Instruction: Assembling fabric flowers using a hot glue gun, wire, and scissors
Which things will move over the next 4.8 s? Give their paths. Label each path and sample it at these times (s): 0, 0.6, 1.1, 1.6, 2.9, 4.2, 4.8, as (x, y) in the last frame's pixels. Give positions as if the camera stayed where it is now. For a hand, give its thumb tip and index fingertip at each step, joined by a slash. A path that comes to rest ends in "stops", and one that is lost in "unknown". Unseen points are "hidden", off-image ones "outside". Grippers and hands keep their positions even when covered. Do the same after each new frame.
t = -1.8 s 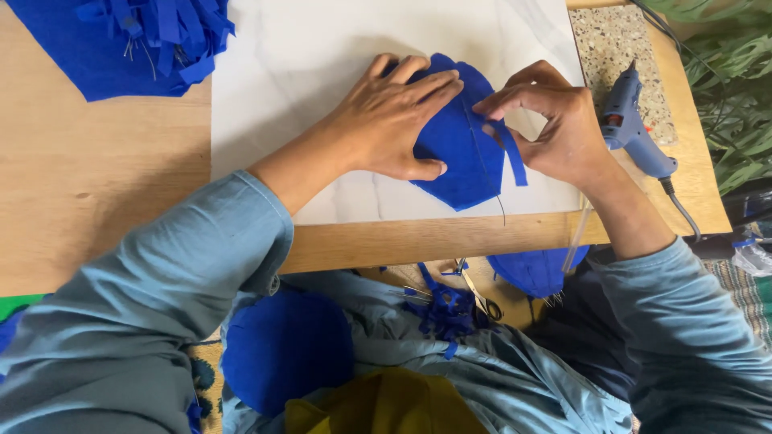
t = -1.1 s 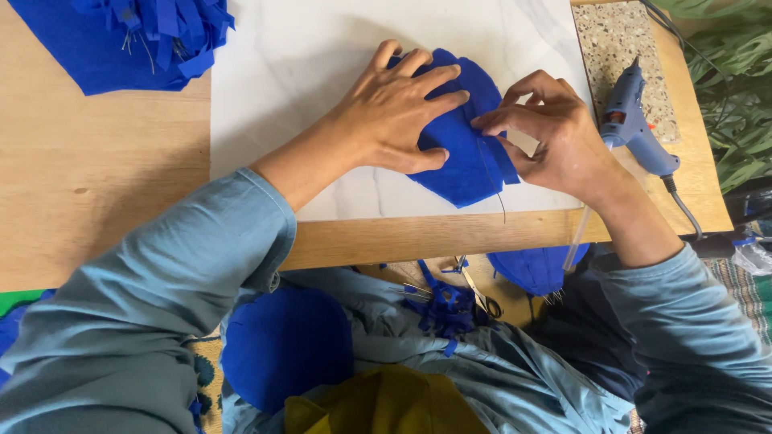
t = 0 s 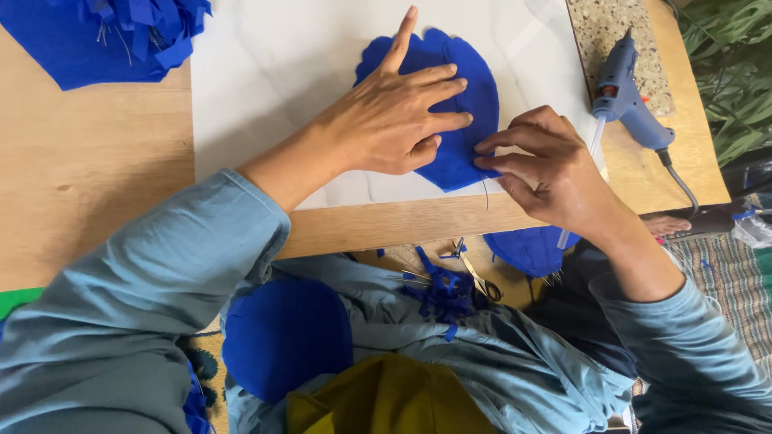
black-handled scissors: (479, 282) (479, 282) (479, 282) (477, 261) (652, 358) (541, 144) (550, 153)
narrow blue fabric strip: (472, 135) (492, 156) (507, 152) (510, 121) (498, 97) (505, 97) (510, 105)
left hand: (438, 133)/(462, 119) (464, 190)/(483, 148) (501, 139)/(504, 139) (503, 126)/(507, 117) (497, 110)/(494, 107) (505, 110)/(505, 104) (509, 111)/(512, 103)
right hand: (500, 178)/(481, 166) (507, 172)/(505, 162) (593, 255)/(606, 237) (490, 275)/(490, 273) (661, 407)/(640, 359) (545, 196)/(555, 152) (548, 200)/(564, 160)

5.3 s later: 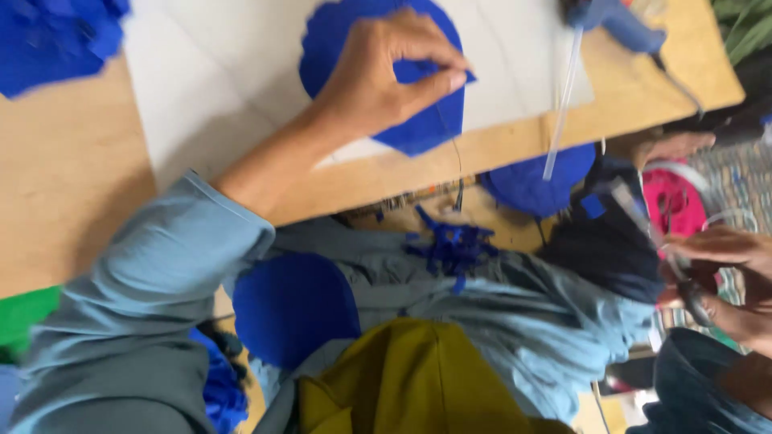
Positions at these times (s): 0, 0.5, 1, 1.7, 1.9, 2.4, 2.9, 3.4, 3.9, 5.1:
black-handled scissors: (666, 251) (514, 230) (500, 230) (486, 226) (495, 232) (516, 233) (630, 244) (502, 108) (506, 107) (542, 248)
narrow blue fabric strip: (464, 75) (469, 86) (445, 117) (445, 117) (444, 127) (450, 126) (455, 86) (450, 54) (452, 56) (447, 99)
left hand: (462, 76)/(466, 69) (469, 90)/(476, 90) (409, 91)/(433, 66) (430, 121)/(438, 108) (438, 128)/(451, 111) (445, 120)/(452, 122) (452, 94)/(457, 86) (442, 74)/(449, 63) (449, 76)/(453, 67) (436, 96)/(458, 91)
right hand: (665, 298)/(664, 237) (519, 247)/(528, 235) (510, 262)/(507, 262) (556, 245)/(547, 232) (525, 239)/(524, 230) (531, 252)/(534, 229) (627, 288)/(637, 225) (532, 168)/(531, 110) (525, 161)/(524, 118) (566, 275)/(558, 253)

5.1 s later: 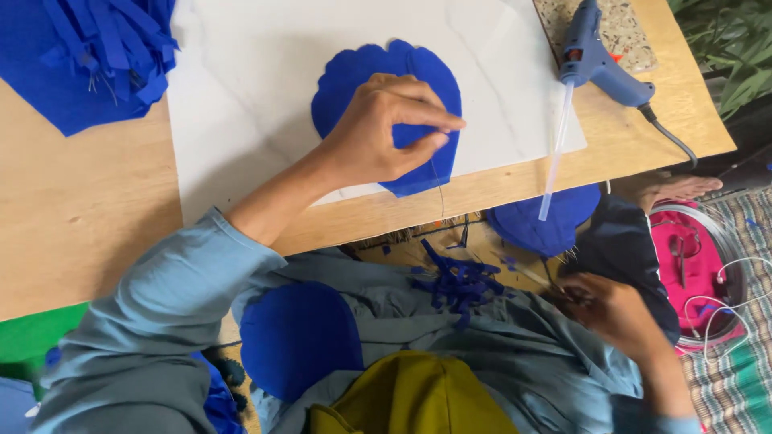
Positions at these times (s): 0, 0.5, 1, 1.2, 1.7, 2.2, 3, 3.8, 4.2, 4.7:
black-handled scissors: (543, 281) (507, 269) (507, 266) (506, 273) stops
blue hot glue gun with glue stick: (587, 57) (587, 57) (587, 57) (587, 57) (587, 57) (587, 57) (681, 65) (512, 127) stops
narrow blue fabric strip: (442, 135) (445, 138) (445, 138) (445, 138) (423, 138) (439, 131) (410, 95) (399, 107) stops
left hand: (435, 134)/(454, 129) (411, 98)/(431, 96) (422, 159)/(438, 149) (421, 151)/(440, 133) (409, 129)/(425, 128) (437, 128)/(435, 127) (431, 108)/(391, 141) (424, 117)/(393, 147) stops
right hand: (567, 309)/(559, 287) (527, 283)/(526, 270) (519, 281)/(523, 281) (510, 284)/(506, 275) (450, 174)/(441, 162) (453, 151)/(452, 139) (657, 100)/(676, 69) (503, 150)/(519, 145) (500, 146)/(519, 133) (498, 148)/(520, 133)

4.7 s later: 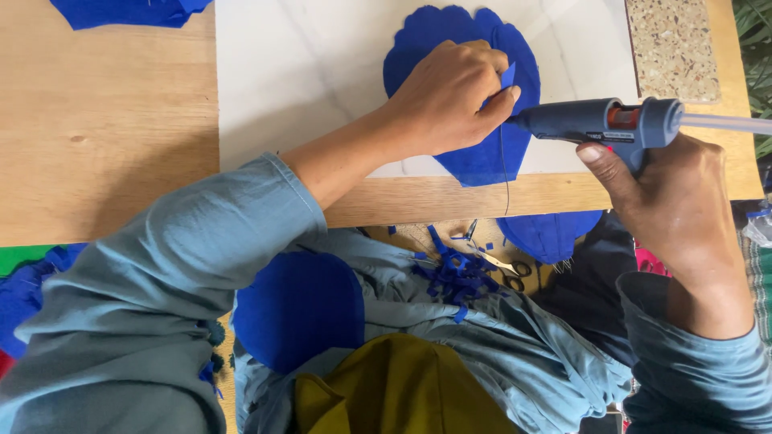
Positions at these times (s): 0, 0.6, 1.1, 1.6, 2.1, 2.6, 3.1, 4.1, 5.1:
blue hot glue gun with glue stick: (607, 124) (612, 125) (608, 126) (611, 126) (634, 140) (671, 152) (637, 156) (624, 145) (620, 145)
narrow blue fabric strip: (507, 78) (508, 80) (508, 80) (509, 83) (508, 100) (504, 119) (496, 124) stops
left hand: (509, 92)/(465, 116) (509, 92)/(471, 115) (510, 91)/(469, 115) (509, 94)/(470, 119) (510, 108)/(486, 114) (510, 117)/(496, 123) (505, 120)/(499, 125) (499, 121)/(494, 127) (497, 123)/(490, 129)
right hand: (590, 148)/(618, 135) (594, 146)/(623, 145) (594, 149)/(623, 138) (595, 151)/(624, 139) (612, 164)/(629, 173) (644, 175)/(657, 175) (615, 180)/(636, 195) (601, 166)/(643, 186) (601, 166)/(634, 163)

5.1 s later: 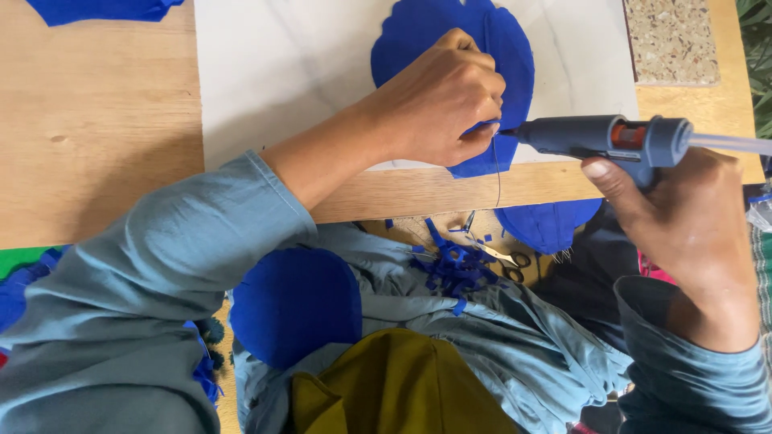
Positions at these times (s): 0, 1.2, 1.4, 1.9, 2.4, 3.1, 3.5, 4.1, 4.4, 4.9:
blue hot glue gun with glue stick: (612, 140) (608, 141) (603, 140) (629, 168) (632, 200) (721, 206) (718, 226) (676, 226) (716, 213) (689, 213)
narrow blue fabric strip: (486, 124) (484, 126) (483, 125) (482, 110) (472, 75) (503, 90) (503, 90) (503, 90) (503, 90) (498, 110)
left hand: (489, 119)/(482, 125) (487, 121)/(480, 125) (487, 120)/(480, 124) (488, 110)/(483, 115) (469, 74)/(470, 68) (664, 339)/(644, 322) (676, 366)/(652, 360) (638, 354)/(628, 356) (516, 194)/(516, 193) (489, 134)/(500, 119)
right hand: (593, 161)/(626, 158) (588, 162)/(623, 163) (586, 161)/(618, 153) (608, 186)/(606, 187) (614, 218)/(616, 215) (722, 193)/(769, 204) (741, 208)/outside (686, 218)/(718, 221) (681, 203)/(732, 214) (653, 210)/(706, 213)

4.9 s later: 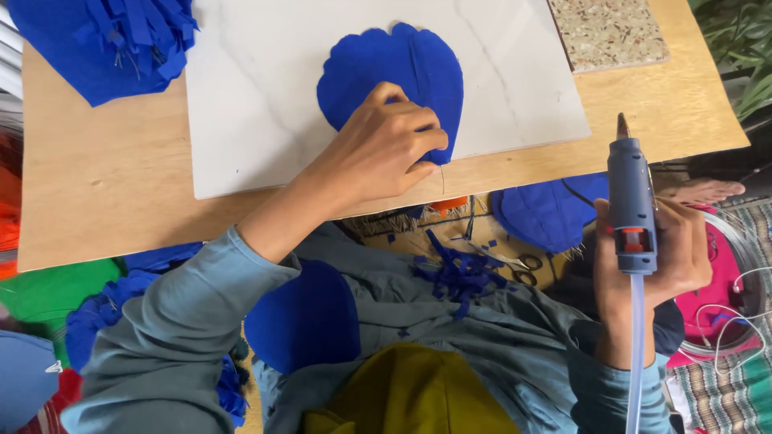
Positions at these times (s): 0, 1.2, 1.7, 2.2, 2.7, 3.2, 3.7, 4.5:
blue hot glue gun with glue stick: (632, 207) (517, 147) (509, 134) (503, 134) stops
narrow blue fabric strip: (434, 140) (414, 103) stops
left hand: (434, 160)/(439, 147) (417, 107)/(407, 101) (413, 108)/(404, 101) stops
right hand: (602, 209)/(644, 205) (495, 169)/(523, 168) (486, 159)/(521, 147) (481, 156)/(511, 137) (486, 153)/(514, 135) (476, 142)/(510, 121) (480, 143)/(509, 121) (481, 146)/(516, 123)

